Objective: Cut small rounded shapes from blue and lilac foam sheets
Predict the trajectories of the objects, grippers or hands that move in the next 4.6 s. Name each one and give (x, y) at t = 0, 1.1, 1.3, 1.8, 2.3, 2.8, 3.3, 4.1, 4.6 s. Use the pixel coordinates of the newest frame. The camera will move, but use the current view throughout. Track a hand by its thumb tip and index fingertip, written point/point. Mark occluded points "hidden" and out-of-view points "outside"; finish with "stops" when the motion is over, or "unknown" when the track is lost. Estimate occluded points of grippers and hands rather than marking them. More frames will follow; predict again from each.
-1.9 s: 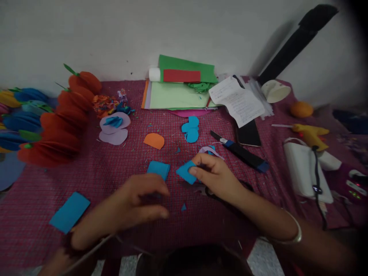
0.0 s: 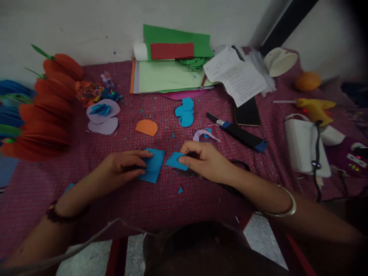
small folded blue foam piece: (177, 161) (180, 154) (187, 140) (179, 158) hidden hidden hidden hidden hidden
blue foam rectangle: (151, 164) (165, 154) (164, 146) (149, 140) (170, 155) (166, 149) (174, 171) (178, 169) (178, 167)
left hand: (143, 170)/(147, 171) (162, 162)/(165, 164) (157, 154)/(152, 163) (147, 153)/(146, 157) (155, 154)/(163, 148) (161, 160)/(163, 155) (163, 169)/(167, 176) (165, 170)/(164, 169) (167, 169)/(164, 169)
right hand: (178, 160)/(185, 163) (179, 150)/(185, 152) (187, 136)/(193, 140) (181, 156)/(182, 156) (182, 153)/(180, 156) (186, 141)/(177, 137) (183, 159)/(173, 159) (183, 164)/(173, 159) (183, 153)/(176, 157)

